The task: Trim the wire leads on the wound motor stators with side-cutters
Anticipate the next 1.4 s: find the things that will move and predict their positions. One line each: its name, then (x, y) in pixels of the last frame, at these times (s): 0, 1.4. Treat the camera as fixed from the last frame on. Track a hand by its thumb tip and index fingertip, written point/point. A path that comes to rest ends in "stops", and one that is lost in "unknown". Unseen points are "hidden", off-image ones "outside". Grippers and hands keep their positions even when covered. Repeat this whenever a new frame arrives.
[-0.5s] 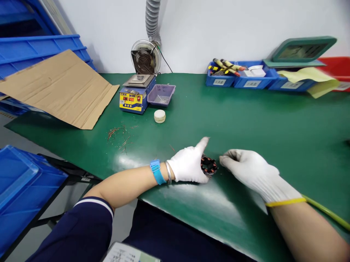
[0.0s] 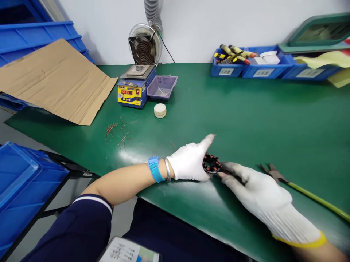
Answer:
black stator with copper windings: (211, 164) (215, 174)
left hand: (211, 175)/(213, 134) (219, 178)/(216, 176)
right hand: (217, 171)/(215, 166) (216, 176)/(228, 184)

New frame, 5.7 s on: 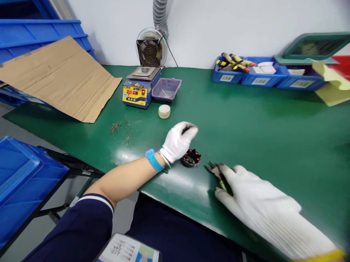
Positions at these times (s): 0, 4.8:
black stator with copper windings: (191, 157) (249, 129)
left hand: (198, 131)/(197, 133) (197, 149)/(188, 130)
right hand: (217, 182)/(217, 168) (238, 142)/(237, 133)

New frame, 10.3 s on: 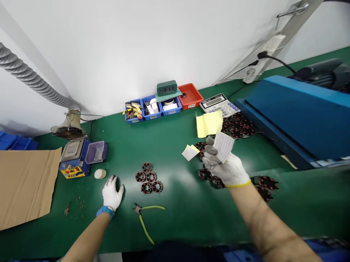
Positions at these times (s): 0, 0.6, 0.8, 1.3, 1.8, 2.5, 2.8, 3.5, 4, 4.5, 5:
white printed paper slip: (223, 146) (224, 201) (223, 218) (212, 229) (215, 214) (307, 221) (300, 217) (305, 227) hidden hidden hidden
left hand: (121, 184)/(117, 178) (172, 179)/(166, 167) (220, 205)/(216, 202) (208, 206)/(207, 213) (190, 193)/(193, 199) (177, 203)/(172, 200) (177, 207)/(173, 204) (122, 215)/(114, 204) (126, 219)/(122, 206) (127, 220)/(124, 205) (126, 221)/(125, 206)
right hand: (211, 143)/(208, 143) (203, 184)/(202, 189) unknown

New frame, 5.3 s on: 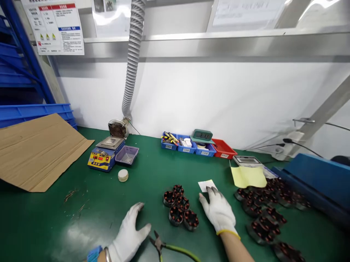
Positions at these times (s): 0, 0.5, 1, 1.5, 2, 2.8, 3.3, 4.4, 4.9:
black stator with copper windings: (176, 215) (176, 215) (176, 215) (176, 215) (166, 209) (155, 208) (154, 211) stops
black stator with copper windings: (191, 220) (193, 210) (188, 205) (188, 205) (185, 206) (188, 203) stops
left hand: (146, 227)/(144, 205) (201, 225)/(191, 195) (177, 214)/(168, 181) (178, 216)/(167, 184) (169, 217)/(167, 208) (162, 225)/(158, 189) (160, 227)/(158, 190) (158, 224)/(157, 192) (157, 222)/(162, 212)
right hand: (202, 194)/(207, 189) (192, 209)/(190, 192) unknown

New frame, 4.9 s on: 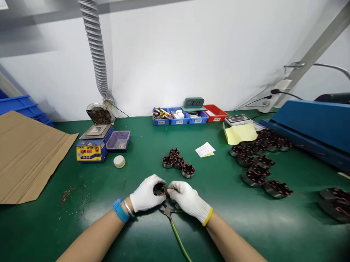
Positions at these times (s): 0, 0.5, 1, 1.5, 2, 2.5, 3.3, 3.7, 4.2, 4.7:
black stator with copper windings: (159, 189) (162, 191) (162, 192) (163, 194) (162, 195) (157, 194) (167, 201) (166, 207) (164, 198) (153, 188)
left hand: (162, 197)/(165, 186) (166, 198)/(167, 193) (167, 197)/(168, 195) (170, 198)/(170, 195) (170, 197)/(168, 197) (167, 192)/(162, 171) (167, 189)/(171, 203) (176, 224)/(166, 208) (172, 205)/(171, 189) (159, 195)/(158, 183)
right hand: (166, 191)/(169, 196) (169, 191)/(175, 194) (167, 192)/(174, 192) (163, 197)/(176, 201) (164, 200)/(175, 200) (163, 198)/(173, 201) (173, 204)/(183, 211) (173, 206)/(188, 215) (174, 200)/(174, 193) (187, 247)/(184, 203)

